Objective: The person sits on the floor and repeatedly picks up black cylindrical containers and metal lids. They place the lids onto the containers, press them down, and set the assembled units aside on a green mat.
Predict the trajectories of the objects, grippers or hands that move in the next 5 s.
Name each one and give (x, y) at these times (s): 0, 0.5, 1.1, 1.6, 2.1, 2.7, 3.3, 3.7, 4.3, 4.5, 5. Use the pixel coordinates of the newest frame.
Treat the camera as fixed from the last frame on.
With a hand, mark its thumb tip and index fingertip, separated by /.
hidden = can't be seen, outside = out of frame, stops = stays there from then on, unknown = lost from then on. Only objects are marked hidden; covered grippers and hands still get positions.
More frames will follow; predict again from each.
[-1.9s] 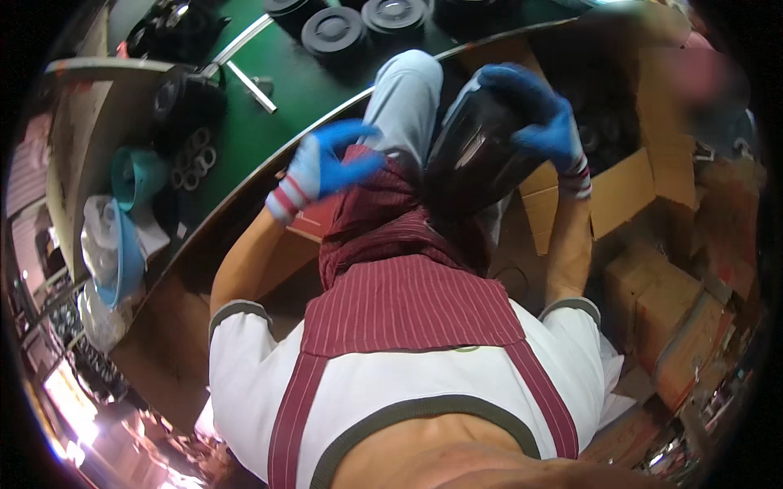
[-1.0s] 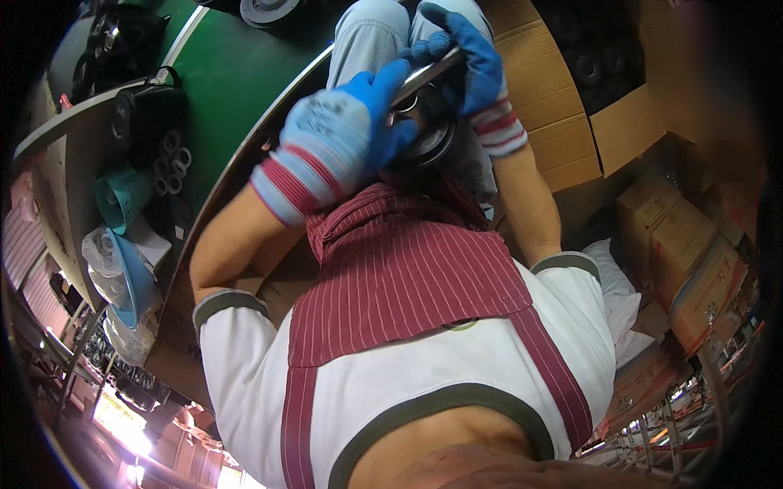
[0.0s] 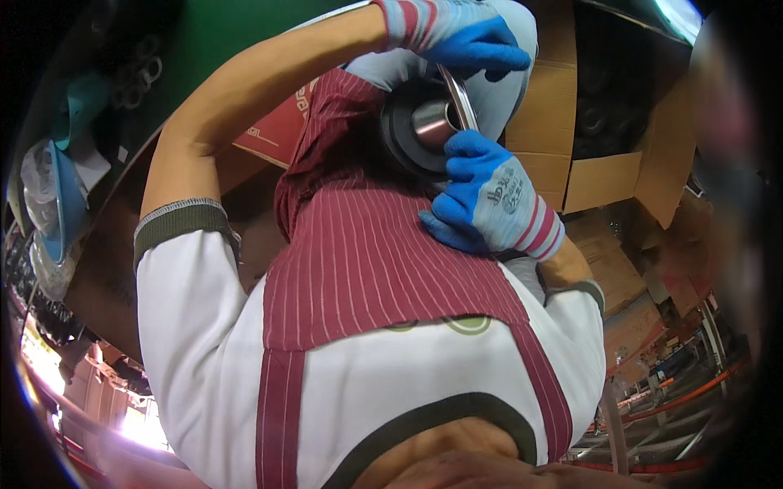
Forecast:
metal T-handle wrench: (454, 105) (441, 99) (396, 35) (196, 1) outside stops
glossy black thermos jug: (414, 137) (414, 137) (414, 137) (413, 125) (456, 114) hidden hidden hidden hidden hidden hidden
glossy black thermos jug: hidden hidden hidden hidden hidden hidden hidden hidden (288, 18) (265, 33) (285, 30)
left hand: (528, 61)/(487, 61) (582, 127)/(536, 130) outside (212, 3)/(212, 4) (237, 17)/outside unknown
right hand: (428, 212)/(460, 214) (372, 213)/(384, 199) (481, 196)/(524, 115) (392, 152)/(411, 95) (456, 154)/(499, 102) outside outside unknown

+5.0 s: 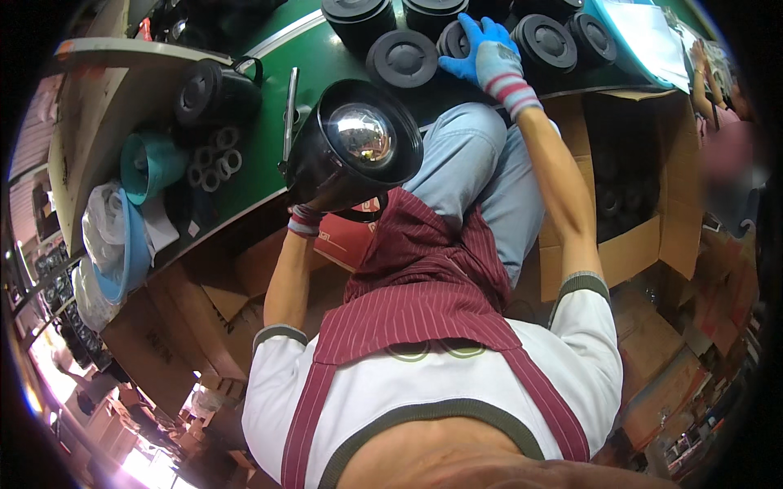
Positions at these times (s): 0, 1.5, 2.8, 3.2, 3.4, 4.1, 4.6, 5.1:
metal T-handle wrench: (291, 114) (291, 114) (291, 114) (291, 114) (291, 114) (284, 104) (513, 202) (503, 230)
glossy black thermos jug: (351, 144) (447, 158) (429, 174) (485, 178) (523, 198) (470, 235) (459, 238) (459, 238)
round black base lid: (461, 43) (532, 176) (537, 232) (510, 221) (503, 218) (480, 210) (484, 229) (486, 253)
left hand: (336, 166)/(346, 148) (413, 157)/(430, 120) (393, 191)/(393, 152) (465, 195)/(471, 138) (522, 255)/(540, 184) (299, 106)/(268, 105) (496, 216)/(503, 188) (502, 235)/(509, 212)
right hand: (447, 57)/(464, 13) (530, 183)/(552, 135) (515, 286)/(579, 212) (558, 200)/(555, 158) (571, 212)/(560, 165) (496, 236)/(486, 205) (581, 205)/(545, 165) (559, 219)/(538, 236)

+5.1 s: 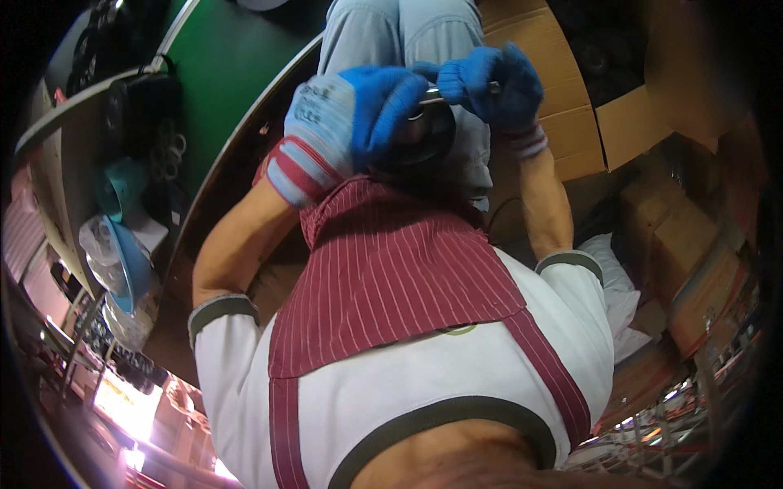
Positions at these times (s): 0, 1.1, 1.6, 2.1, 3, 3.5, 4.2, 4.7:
metal T-handle wrench: (428, 98) (367, 75) (207, 93) (191, 62) (190, 73) stops
glossy black thermos jug: (414, 147) (414, 147) (399, 135) outside outside outside hidden hidden
glossy black thermos jug: hidden hidden hidden (119, 9) (133, 0) (168, 23) (259, 104) (280, 94)
round black base lid: (416, 132) (361, 92) (396, 101) hidden hidden hidden hidden hidden
left hand: (412, 100)/(415, 71) (502, 31)/(481, 62) (186, 89)/(219, 67) (221, 61)/(176, 61) outside (141, 84)/(127, 54) (250, 120)/(249, 89) (261, 123)/(263, 97)
right hand: (496, 62)/(475, 92) (339, 202)/(316, 178) (392, 148)/(392, 90) outside outside (210, 33)/(125, 23) (287, 109)/(287, 80) outside

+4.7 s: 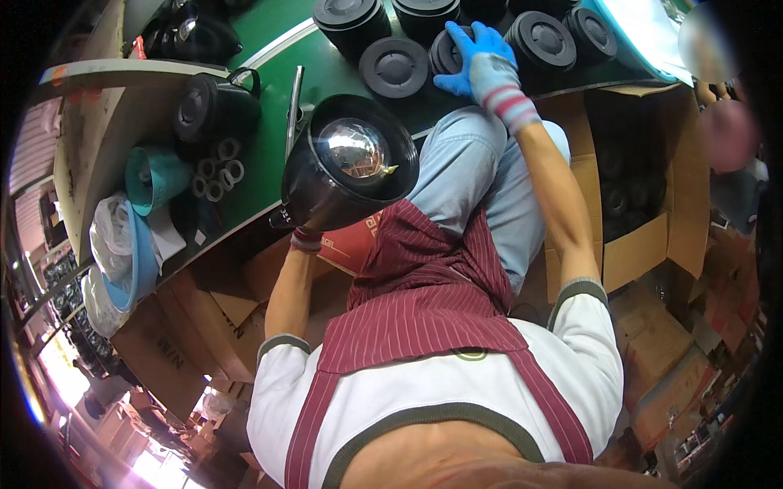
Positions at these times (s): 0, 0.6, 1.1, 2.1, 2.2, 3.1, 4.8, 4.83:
metal T-handle wrench: (295, 111) (295, 111) (295, 111) (295, 111) (295, 111) (295, 111) (492, 205) (494, 205)
glossy black thermos jug: (346, 163) (396, 182) (407, 167) (429, 190) (444, 190) (449, 189) (463, 241) (463, 241)
round black base lid: (455, 51) (492, 222) (510, 187) (538, 250) (542, 224) (555, 233) (482, 236) (487, 240)
left hand: (330, 190)/(334, 162) (377, 203)/(385, 158) (375, 205)/(368, 156) (372, 185)/(378, 158) (395, 185)/(402, 150) (383, 178)/(376, 148) (495, 229)/(475, 186) (492, 232)/(474, 187)
right hand: (440, 76)/(448, 23) (459, 284)/(496, 185) (526, 264)/(564, 179) (522, 288)/(559, 193) (520, 234)/(537, 158) (579, 220)/(562, 157) (485, 160)/(465, 147) (497, 165)/(475, 152)

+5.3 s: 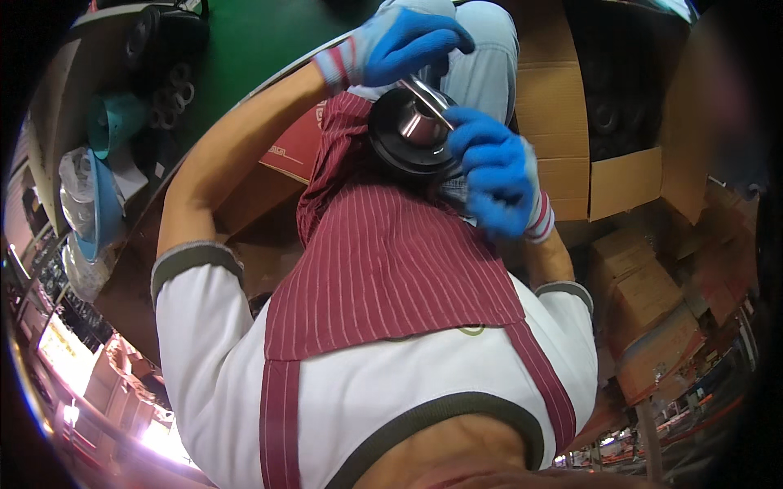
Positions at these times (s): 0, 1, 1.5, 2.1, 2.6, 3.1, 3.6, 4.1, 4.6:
metal T-handle wrench: (427, 105) (436, 76) (230, 36) (233, 42) stops
glossy black thermos jug: (410, 147) (410, 147) (421, 144) outside hidden hidden hidden hidden hidden
glossy black thermos jug: hidden hidden hidden hidden hidden hidden hidden (312, 14) (299, 63)
round black base lid: (414, 130) (410, 94) (427, 108) hidden hidden hidden hidden hidden hidden
left hand: (463, 38)/(472, 40) (503, 12)/(500, 39) (242, 42)/(223, 41) (363, 58)/outside unknown
right hand: (479, 193)/(486, 191) (373, 196)/(380, 158) (415, 155)/(426, 99) outside outside outside outside (360, 74)/(371, 19) outside

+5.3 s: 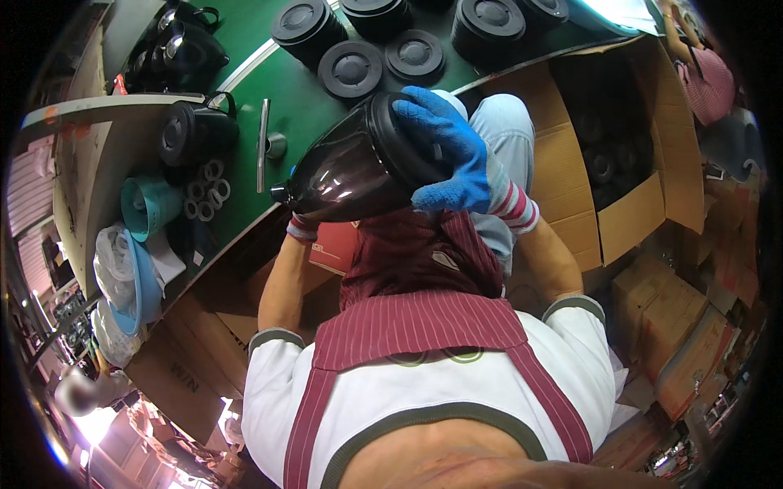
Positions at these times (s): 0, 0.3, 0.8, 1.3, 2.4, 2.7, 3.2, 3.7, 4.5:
glossy black thermos jug: (355, 163) (376, 181) (400, 185) (409, 185) (413, 203) (396, 188) (402, 186) (404, 181) (482, 191)
round black base lid: (410, 141) (444, 189) (497, 189) (517, 213) (499, 185) (489, 191) (494, 219) (507, 213) hidden
left hand: (349, 181)/(352, 157) (362, 179)/(393, 167) (347, 183)/(334, 149) (365, 193)/(369, 160) (359, 199)/(359, 163) (353, 186)/(354, 150) (348, 196)/(347, 164) (345, 184)/(348, 146) (441, 208)/(452, 136)
right hand: (414, 209)/(404, 108) (434, 257)/(435, 169) (495, 246)/(500, 137) (494, 259)/(516, 152) (486, 184)/(477, 128) (497, 221)/(503, 131) (499, 258)/(504, 151) (506, 252)/(524, 150) (536, 173)/(527, 149)

